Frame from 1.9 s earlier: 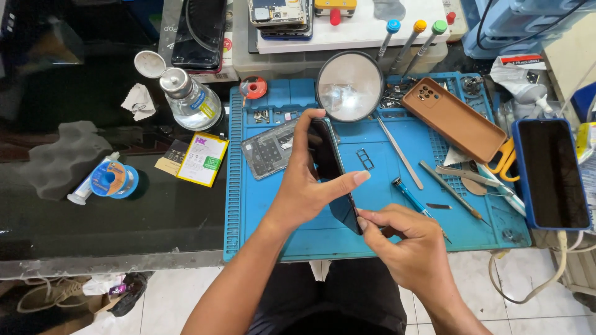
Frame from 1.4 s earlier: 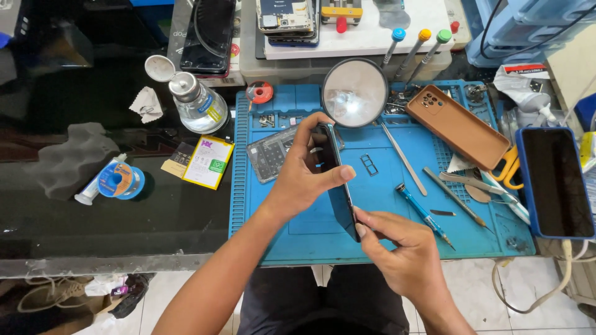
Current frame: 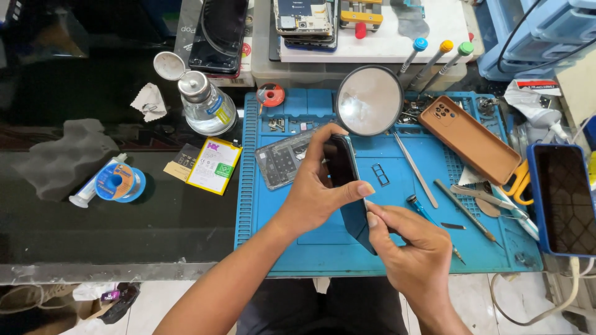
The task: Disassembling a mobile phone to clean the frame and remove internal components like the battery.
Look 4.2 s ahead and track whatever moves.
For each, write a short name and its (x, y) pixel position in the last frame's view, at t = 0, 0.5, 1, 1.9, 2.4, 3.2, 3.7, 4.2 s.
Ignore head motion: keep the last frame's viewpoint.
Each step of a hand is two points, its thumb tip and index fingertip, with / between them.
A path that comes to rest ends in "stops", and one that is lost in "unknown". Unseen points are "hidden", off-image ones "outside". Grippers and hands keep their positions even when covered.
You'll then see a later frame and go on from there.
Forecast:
opened smartphone body with battery: (349, 191) (350, 194) (350, 196) (353, 202) (355, 204) (383, 206) (383, 208) (390, 207)
dark plastic phone midframe: (359, 188) (360, 189) (359, 189) (365, 204) (367, 206) (388, 202) (390, 196) (401, 201)
left hand: (371, 186)/(347, 138) (369, 190)/(350, 139) (363, 186)/(350, 138) (361, 189)/(351, 140) (365, 197)/(352, 144) (403, 239)/(381, 160) (402, 238)/(384, 160) (405, 244)/(381, 155)
right hand: (372, 218)/(370, 202) (370, 209)/(368, 196) (367, 198)/(361, 184) (364, 167)/(357, 165) (361, 162)/(358, 154) (415, 232)/(413, 218) (412, 212)/(416, 222) (424, 210)/(400, 202)

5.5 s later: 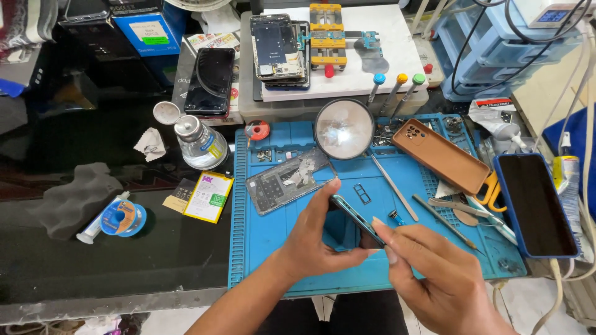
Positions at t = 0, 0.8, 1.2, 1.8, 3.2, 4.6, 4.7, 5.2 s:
opened smartphone body with battery: (356, 223) (358, 233) (355, 233) (367, 240) (339, 226) (340, 224) stops
dark plastic phone midframe: (359, 220) (364, 225) (359, 221) (369, 233) (341, 226) (342, 223) (345, 223) (353, 220)
left hand: (370, 250)/(337, 182) (367, 252)/(352, 196) (367, 250)/(356, 201) (374, 248)/(357, 207) (338, 205)/(322, 173) (351, 217)/(321, 175) (353, 222)/(326, 176) (350, 216)/(333, 179)
right hand: (396, 252)/(386, 228) (384, 245)/(370, 215) (374, 235)/(366, 219) (370, 224)/(378, 245) (385, 289)/(370, 251) (368, 262)/(361, 237) (365, 261)/(360, 236) (376, 253)/(369, 232)

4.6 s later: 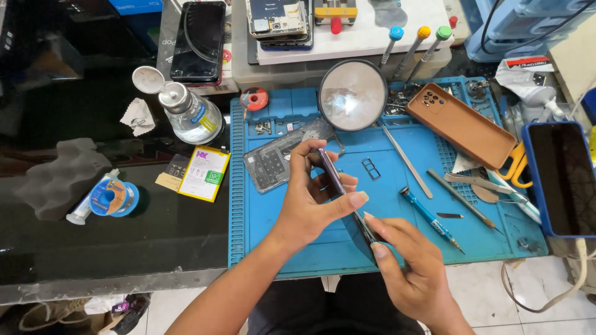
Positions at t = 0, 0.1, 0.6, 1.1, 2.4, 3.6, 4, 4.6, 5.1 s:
opened smartphone body with battery: (348, 205) (350, 205) (353, 205) (355, 208) (362, 216) (345, 212) (351, 203) (350, 198) (343, 177)
dark plastic phone midframe: (351, 203) (354, 203) (363, 200) (365, 203) (365, 209) (354, 209) (358, 201) (356, 196) (347, 176)
left hand: (361, 197)/(328, 149) (364, 203)/(333, 151) (360, 197)/(341, 154) (361, 196)/(345, 159) (358, 194)/(349, 165) (339, 201)/(333, 150) (365, 237)/(336, 129) (372, 225)/(325, 127) (375, 234)/(339, 134)
right hand: (378, 245)/(371, 217) (375, 244)/(371, 217) (388, 235)/(380, 213) (381, 227)/(376, 204) (368, 197)/(364, 171) (349, 278)/(350, 211) (361, 270)/(363, 214) (375, 246)/(372, 187) (350, 203)/(351, 161)

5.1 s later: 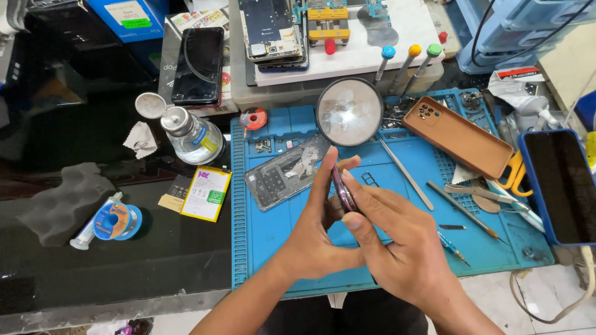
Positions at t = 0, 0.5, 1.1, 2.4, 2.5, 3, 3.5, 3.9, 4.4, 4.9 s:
opened smartphone body with battery: (342, 195) (342, 194) (346, 204) (326, 216) (326, 216) (315, 215) (313, 213) (311, 209) (325, 248) (325, 311)
dark plastic phone midframe: (346, 194) (346, 191) (349, 200) (346, 202) (349, 200) (364, 190) (369, 188) (373, 190) (395, 144) (300, 166)
left hand: (376, 251)/(335, 152) (376, 245)/(332, 151) (378, 246)/(315, 161) (344, 223)/(298, 139) (341, 223)/(298, 139) (324, 204)/(298, 136) (303, 198)/(305, 135) (299, 194)/(304, 135) (329, 232)/(346, 200) (331, 301)/(349, 250)
right hand: (350, 220)/(349, 179) (353, 216)/(348, 175) (374, 236)/(358, 196) (381, 263)/(371, 227) (384, 260)/(374, 224) (402, 244)/(393, 216) (410, 232)/(400, 207) (419, 227)/(406, 214) (467, 181)/(446, 173) (362, 180)/(350, 165)

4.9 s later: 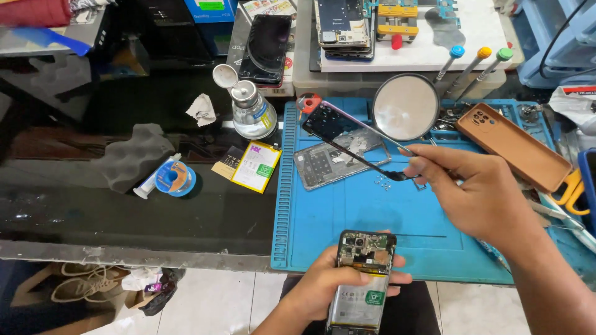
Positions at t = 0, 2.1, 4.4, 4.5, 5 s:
opened smartphone body with battery: (361, 287) (356, 245) (377, 226) stops
dark plastic phone midframe: (363, 141) (323, 139) stops
left hand: (370, 277)/(389, 235) (351, 229)/(357, 199) (361, 252)/(328, 198) (362, 252)/(330, 197) (365, 255)/(338, 199)

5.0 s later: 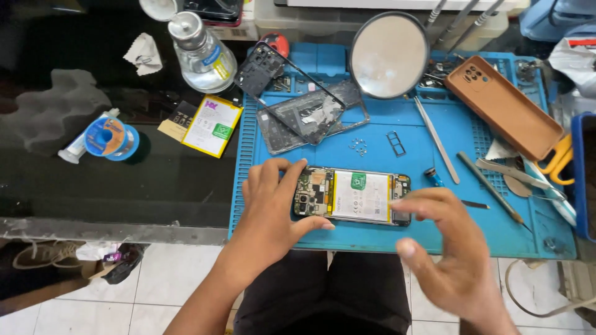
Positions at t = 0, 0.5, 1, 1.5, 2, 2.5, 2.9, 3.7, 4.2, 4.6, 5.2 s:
right hand: (406, 242)/(396, 213) (348, 188)/(342, 172) (334, 178)/(324, 174) (332, 171)/(329, 176) (332, 170)/(329, 175) (333, 170)/(331, 175) (344, 165)/(333, 158) (385, 196)/(365, 183) (384, 194)/(367, 182) (387, 195)/(365, 184) (381, 190)/(364, 178)

